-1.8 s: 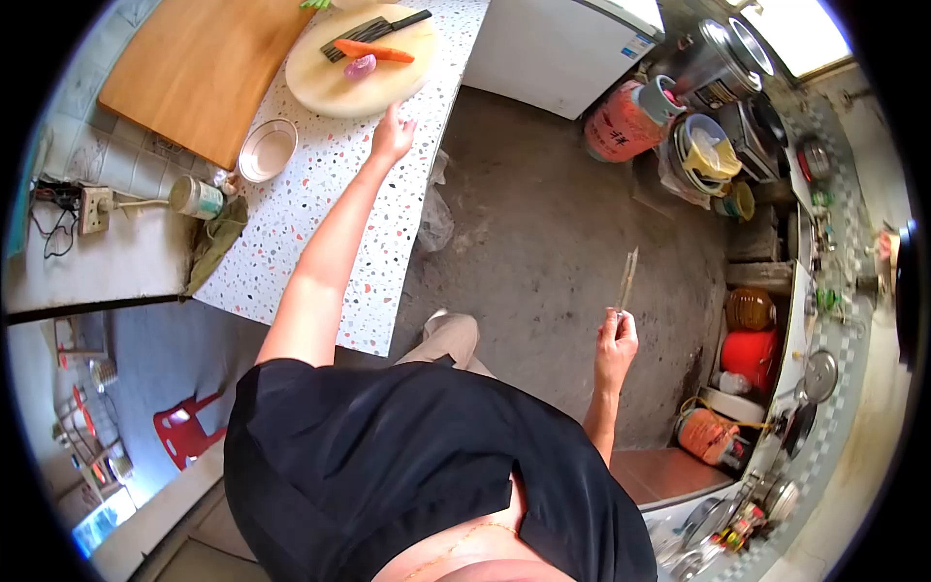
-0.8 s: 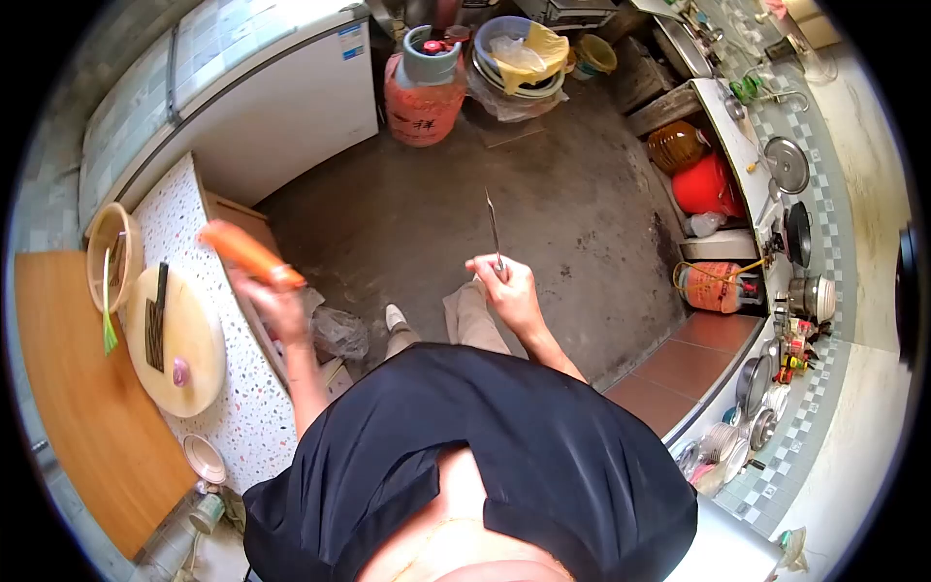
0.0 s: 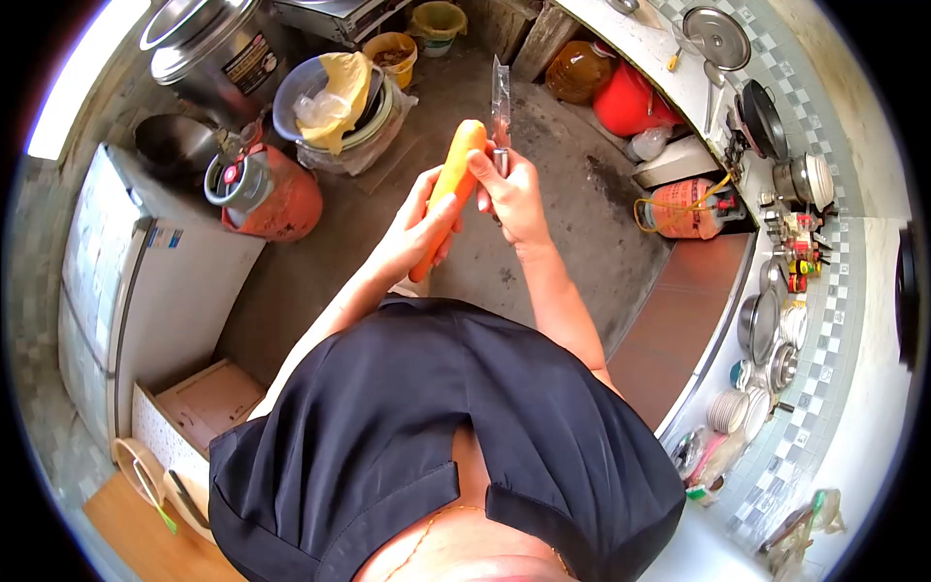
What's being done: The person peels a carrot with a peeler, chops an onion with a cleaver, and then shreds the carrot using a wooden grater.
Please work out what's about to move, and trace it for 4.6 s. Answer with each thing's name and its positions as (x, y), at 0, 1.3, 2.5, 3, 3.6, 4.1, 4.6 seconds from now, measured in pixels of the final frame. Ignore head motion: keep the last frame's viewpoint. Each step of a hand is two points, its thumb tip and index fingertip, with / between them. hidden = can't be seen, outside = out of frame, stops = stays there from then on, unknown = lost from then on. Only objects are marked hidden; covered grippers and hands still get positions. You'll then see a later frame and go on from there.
orange carrot: (449, 192) outside outside outside outside (444, 6) outside
metal peeler: (500, 119) outside (448, 4) (447, 9) (446, 14) (443, 23) (455, 12)
left hand: (458, 197)/(460, 176) outside outside/(454, 5) (443, 5)/(447, 10) (445, 2)/(449, 7) (445, 10)/(446, 16) outside/(446, 0)
right hand: (474, 149)/(474, 158) outside outside/(461, 4) (455, 11)/(460, 18) (453, 7)/(460, 14) (447, 16)/(453, 25) (459, 7)/(462, 19)

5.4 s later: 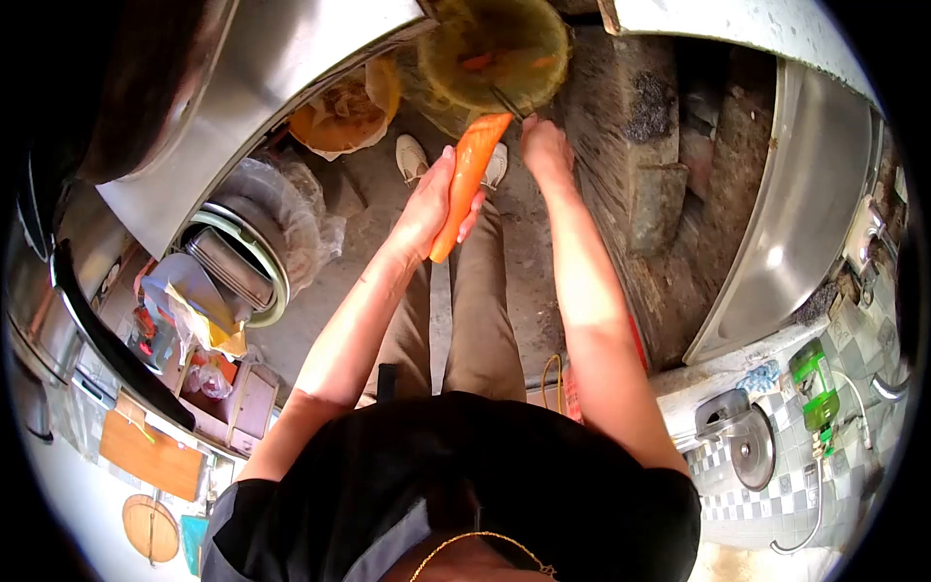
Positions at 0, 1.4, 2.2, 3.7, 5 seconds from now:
orange carrot: (467, 180) (449, 164) (444, 171) (448, 147) (445, 128)
metal peeler: (512, 108) hidden (475, 116) (441, 161) (482, 192)
left hand: (450, 145)/(481, 176) (426, 139)/(456, 169) (428, 139)/(458, 159) (425, 132)/(453, 158) (425, 115)/(463, 116)
right hand: (534, 109)/(535, 132) (511, 108)/(512, 125) (494, 110)/(498, 126) (479, 157)/(478, 176) (476, 149)/(462, 172)

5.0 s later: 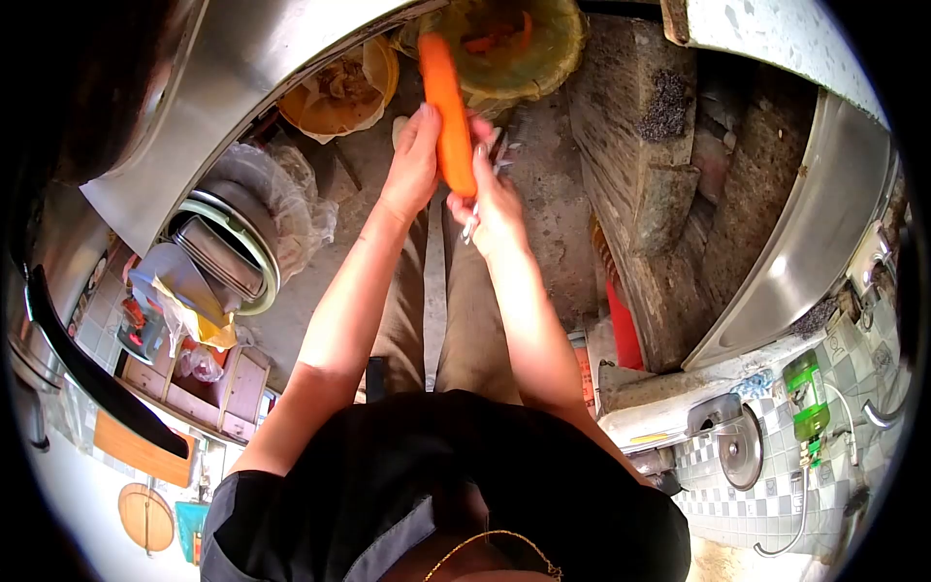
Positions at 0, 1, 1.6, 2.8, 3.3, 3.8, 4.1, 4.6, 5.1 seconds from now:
orange carrot: (449, 116) (444, 159) (452, 166) (458, 168) (440, 144) (453, 164) (441, 140) (458, 165) (448, 139)
metal peeler: (486, 186) (495, 115) (516, 115) hidden (478, 139) (534, 87) (500, 113) (476, 130) (449, 149)
left hand: (428, 103)/(469, 104) (428, 126)/(465, 145) (440, 134)/(478, 144) (440, 135)/(482, 163) (427, 114)/(463, 126) (437, 133)/(478, 152) (424, 110)/(463, 123) (437, 135)/(484, 160) (424, 115)/(459, 136)
right hand: (482, 140)/(465, 164) (512, 137)/(504, 150) (535, 125)/(528, 144) (521, 110)/(519, 128) (507, 151)/(497, 162) (549, 88)/(546, 108) (527, 136)/(514, 151) (540, 84)/(538, 101) (482, 153)/(482, 162)

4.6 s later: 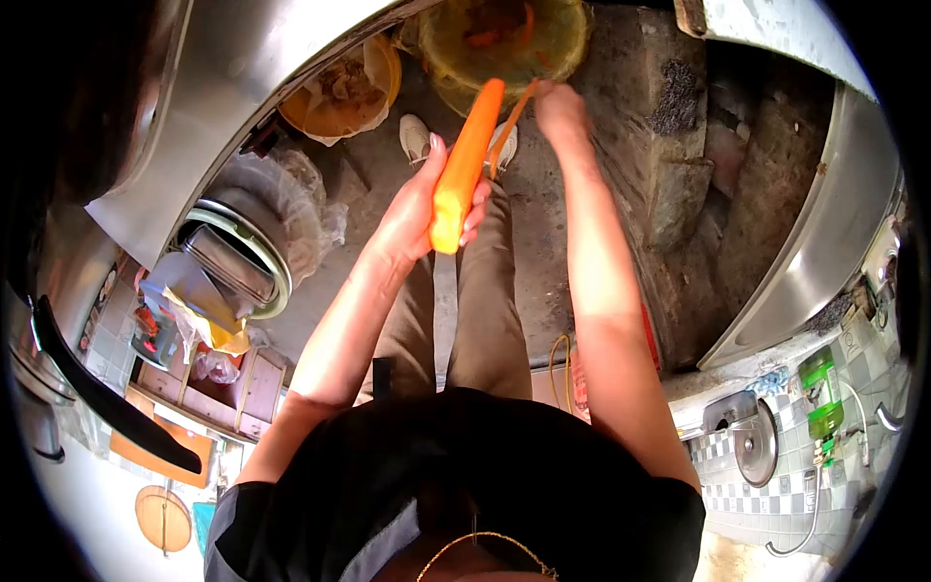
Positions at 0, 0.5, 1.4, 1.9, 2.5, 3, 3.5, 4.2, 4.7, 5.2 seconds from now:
orange carrot: (464, 166) (453, 139) (452, 133) (469, 142) (452, 133) (431, 148) (344, 317) (303, 494) (301, 494) (258, 495)
metal peeler: (482, 128) (455, 149) (441, 154) (545, 63) (545, 66) (566, 99) (593, 150) (275, 560) (277, 530) (239, 515)
left hand: (441, 136)/(491, 159) (427, 116)/(464, 136) (419, 115)/(456, 134) (449, 134)/(466, 131) (460, 157)/(438, 134) (423, 188)/(405, 161) (349, 362)/(325, 345) (318, 514)/(304, 514) (312, 505)/(306, 501) (263, 513)/(261, 507)
right hand: (547, 77)/(546, 94) (488, 152)/(490, 161) (478, 156)/(487, 170) (564, 67)/(565, 91) (570, 75)/(559, 98) (563, 78)/(563, 96) (576, 175)/(589, 175) (290, 533)/(291, 518) (284, 509)/(286, 505) (238, 495)/(244, 494)

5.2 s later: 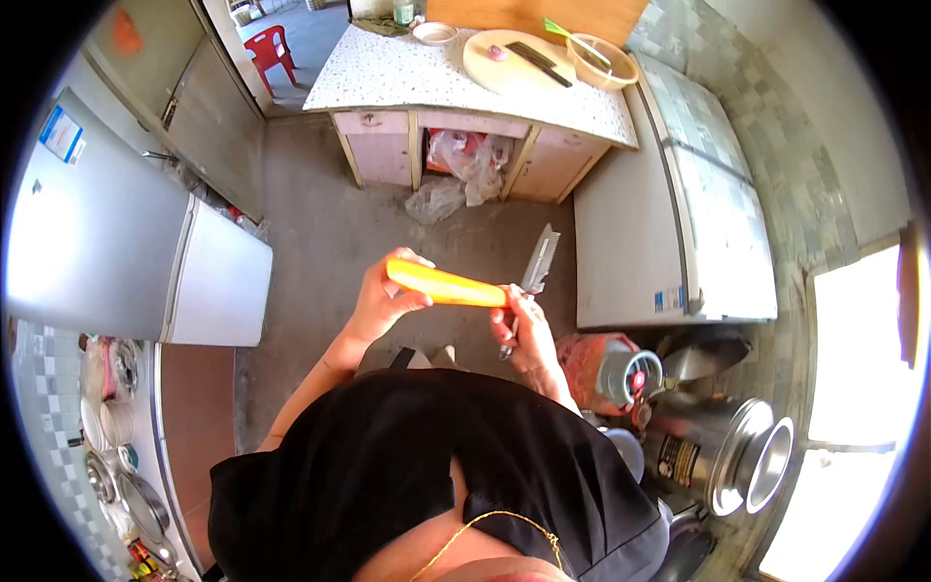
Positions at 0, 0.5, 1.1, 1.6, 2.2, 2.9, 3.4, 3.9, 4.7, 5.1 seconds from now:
orange carrot: (445, 285) (413, 104) (480, 39) (493, 49) stops
metal peeler: (534, 276) (491, 126) (532, 76) (547, 54) (407, 71) stops
black-handled cleaver: (534, 58) (534, 58) (534, 58) (534, 58) (531, 66) (554, 72) (576, 71) (518, 57) (511, 59) (509, 59)
peeled red onion: (496, 52) (496, 52) (496, 52) (496, 52) (496, 52) (498, 58) (510, 65) (509, 67) stops
left hand: (435, 299)/(430, 268) (420, 87)/(421, 94) (486, 45)/(475, 39) (518, 37)/(508, 35) (402, 67)/(398, 68) (508, 62)/(496, 47) (520, 71)/(509, 54) (511, 70)/(505, 56) (505, 72)/(502, 65) (508, 69)/(503, 63)
right hand: (515, 284)/(499, 292) (476, 116)/(468, 129) (534, 77)/(539, 82) (552, 56)/(555, 54) (553, 79)/(555, 70) (568, 80)/(571, 85) (579, 79)/(580, 87) (538, 66)/(541, 67) (533, 73)/(536, 71) (533, 73)/(536, 71)

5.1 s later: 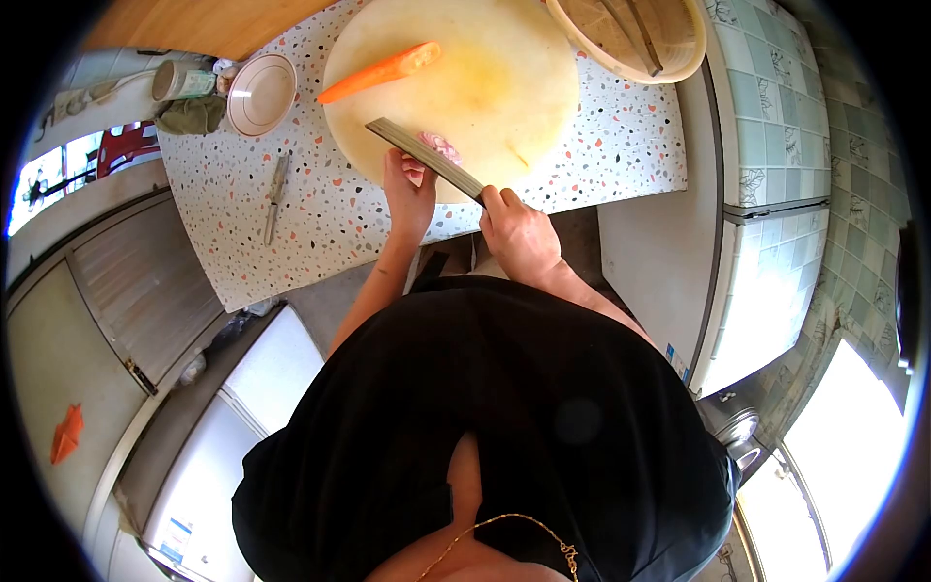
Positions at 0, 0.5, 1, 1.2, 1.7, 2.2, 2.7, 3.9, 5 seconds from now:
black-handled cleaver: (425, 156) (418, 151) (413, 131) (416, 130) (456, 134) (477, 137) (476, 152) (449, 165) (537, 131)
peeled red onion: (423, 160) (424, 157) (428, 152) (428, 155) (432, 154) (432, 169) (438, 173) (447, 181) (440, 181)
small red onion end piece: hidden hidden hidden (449, 124) (459, 121) (475, 112) (475, 112) (475, 112) (536, 88)
left hand: (434, 160)/(417, 148) (427, 160)/(414, 134) (437, 158)/(421, 146) (438, 156)/(422, 144) (432, 160)/(413, 136) (439, 181)/(408, 154) (450, 179)/(428, 155) (447, 172)/(436, 166) (462, 186)/(426, 162)
right hand: (489, 211)/(494, 204) (487, 204)/(489, 198) (475, 174)/(477, 168) (470, 173)/(474, 166) (503, 184)/(511, 183) (517, 188)/(523, 187) (508, 202)/(514, 200) (501, 224)/(508, 217) (557, 184)/(562, 183)

